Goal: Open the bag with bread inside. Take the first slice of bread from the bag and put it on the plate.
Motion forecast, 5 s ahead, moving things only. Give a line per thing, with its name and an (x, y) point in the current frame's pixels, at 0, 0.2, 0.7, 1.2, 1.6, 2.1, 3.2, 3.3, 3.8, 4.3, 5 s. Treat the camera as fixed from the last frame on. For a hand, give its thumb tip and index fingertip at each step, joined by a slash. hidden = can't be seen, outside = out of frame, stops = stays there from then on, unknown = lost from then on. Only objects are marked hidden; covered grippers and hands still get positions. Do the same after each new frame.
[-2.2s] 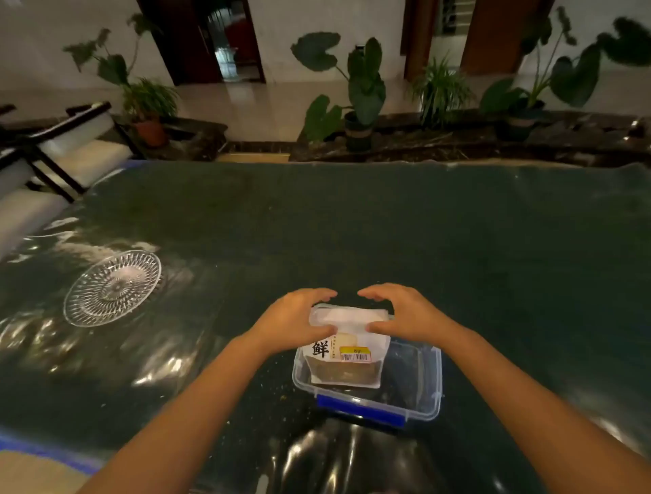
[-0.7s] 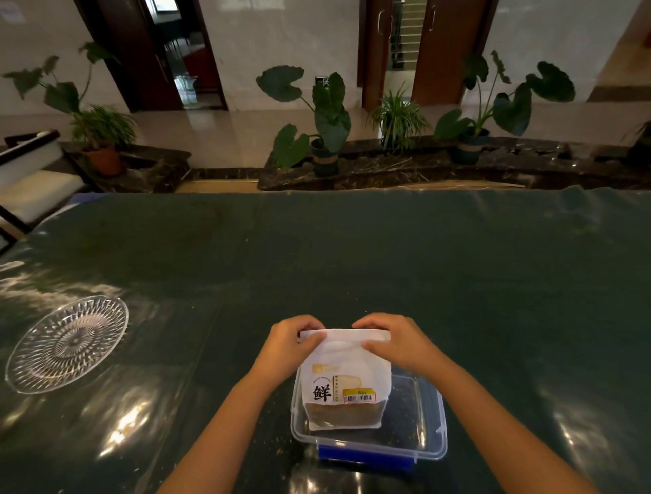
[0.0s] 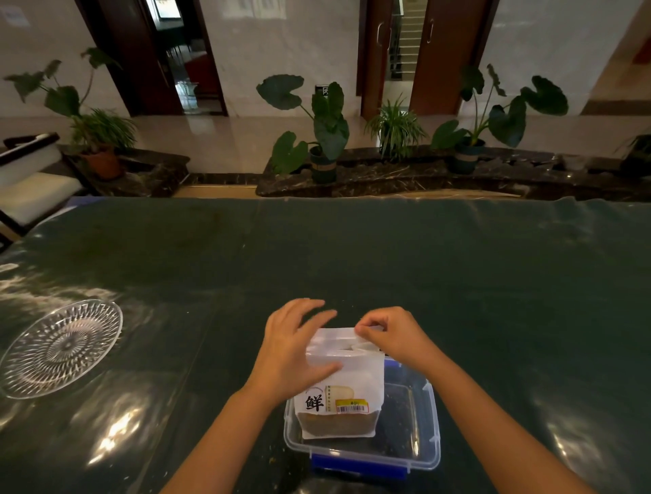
white paper bread bag: (343, 385) (341, 384) (341, 377) (343, 389) (343, 394) (336, 391) (348, 390) (349, 394) (352, 404) (344, 398) (335, 391)
bread slice with notched top: hidden hidden hidden hidden hidden hidden hidden hidden hidden (344, 367) (353, 316)
left hand: (336, 359)/(334, 316) (327, 361)/(335, 343) (321, 430)/(334, 410) (312, 449)/(326, 423) (333, 350)/(313, 359) (298, 354)/(286, 342) (307, 361)/(313, 359) (309, 368)/(315, 365) (311, 378)/(317, 376) (311, 360)/(312, 351) (328, 311)/(335, 294)
right hand: (356, 329)/(351, 334) (354, 329)/(350, 334) (360, 311)/(354, 314) (339, 357)/(333, 356) (360, 397)/(330, 346) (352, 409)/(330, 336) (335, 367)/(344, 358) (336, 370)/(344, 366) (342, 385)/(342, 372) (365, 343)/(352, 340) (374, 309)/(368, 266)

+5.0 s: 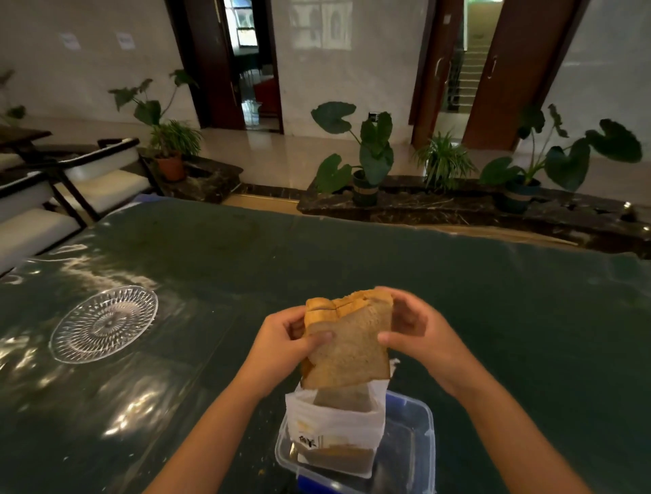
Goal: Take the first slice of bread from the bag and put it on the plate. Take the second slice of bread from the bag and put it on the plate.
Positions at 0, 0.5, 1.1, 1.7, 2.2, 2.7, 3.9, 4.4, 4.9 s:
bread slice with notched top: (348, 341) (259, 340) outside (27, 317) (107, 300) (127, 301) stops
left hand: (330, 333)/(337, 318) (216, 337)/(232, 323) outside outside/(10, 298) (88, 300)/(98, 288) (115, 299)/(123, 291) (77, 274)/(91, 266) (136, 378)/(162, 356) (272, 391)/(288, 368)
right hand: (373, 339)/(373, 296) (278, 327)/(283, 292) outside/(1, 358) (52, 316)/(75, 296) (122, 301)/(132, 290) (139, 301)/(145, 295) (102, 285)/(121, 275) (163, 400)/(191, 372) (283, 409)/(300, 379)

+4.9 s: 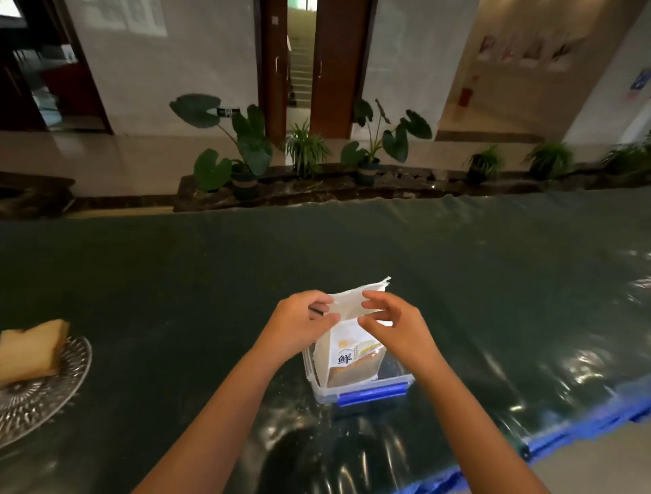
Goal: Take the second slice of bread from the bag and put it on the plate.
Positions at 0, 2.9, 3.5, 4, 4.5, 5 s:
white paper bread bag: (352, 341) (360, 355) (367, 358) (363, 340) (341, 329) (341, 329)
square bread slice: hidden hidden (352, 371) (351, 346) (374, 280) (378, 245)
left hand: (339, 314)/(337, 298) (342, 338)/(352, 340) (349, 340)/(359, 340) (341, 324)/(351, 328) (348, 286)/(326, 259) (359, 238)/(361, 226)
right hand: (357, 317)/(360, 294) (346, 358)/(342, 355) (367, 374)/(352, 369) (356, 342)/(350, 342) (376, 270)/(369, 272) (385, 225)/(369, 208)

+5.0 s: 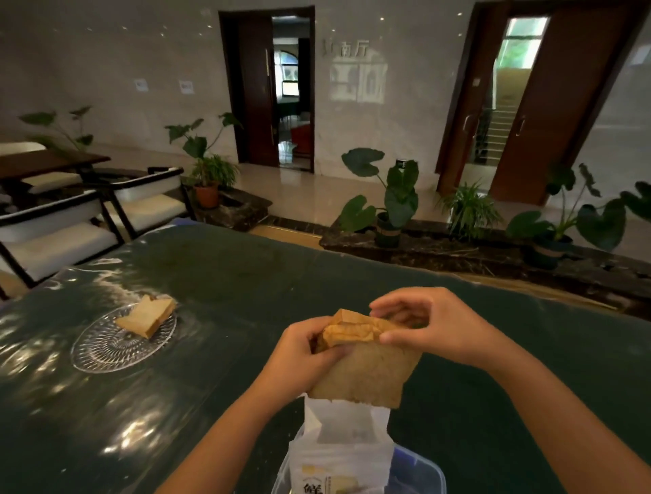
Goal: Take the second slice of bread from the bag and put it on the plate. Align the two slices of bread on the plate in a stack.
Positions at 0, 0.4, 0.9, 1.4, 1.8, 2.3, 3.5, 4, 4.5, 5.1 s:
square bread slice: (364, 362) (296, 340) (78, 369) (8, 367) (57, 330) (116, 317) (125, 321) (118, 338) (131, 333) (129, 332)
left hand: (351, 340)/(359, 326) (276, 328)/(277, 315) (58, 358)/(64, 338) outside/(6, 335) (48, 317)/(59, 308) (109, 305)/(110, 309) (126, 311)/(126, 312) (118, 326)/(112, 326) (127, 320)/(127, 324) (126, 320)/(121, 323)
right hand: (378, 338)/(368, 307) (319, 325)/(319, 297) (108, 343)/(111, 321) (36, 347)/(40, 328) (86, 319)/(90, 305) (133, 308)/(143, 302) (140, 312)/(143, 307) (134, 331)/(147, 328) (144, 324)/(154, 322) (143, 325)/(154, 322)

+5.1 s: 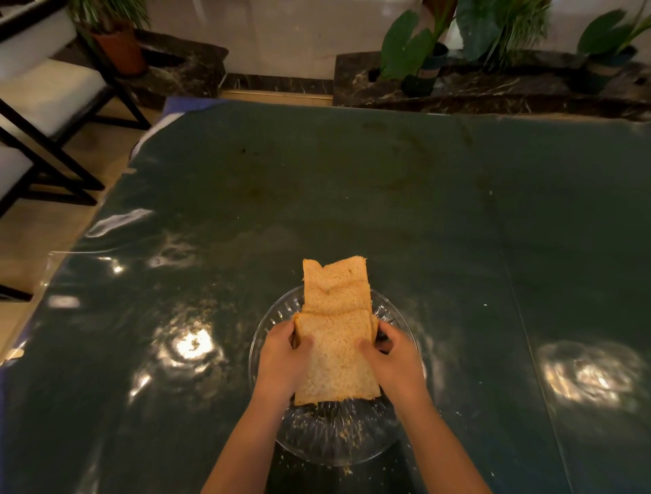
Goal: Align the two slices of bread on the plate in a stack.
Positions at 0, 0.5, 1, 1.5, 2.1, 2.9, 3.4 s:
square bread slice: (336, 358) (334, 367) (333, 371) (333, 398) (336, 407) stops
left hand: (304, 336)/(301, 345) (308, 348)/(299, 336) (308, 357)/(300, 340) (304, 375)/(301, 361) (303, 382)/(309, 371) (305, 380)/(302, 343) (304, 378)/(308, 346)
right hand: (357, 339)/(361, 323) (362, 353)/(373, 338) (349, 358)/(361, 353) (356, 383)/(368, 378) (363, 389)/(379, 356) (368, 389)/(373, 352) (362, 381)/(363, 348)

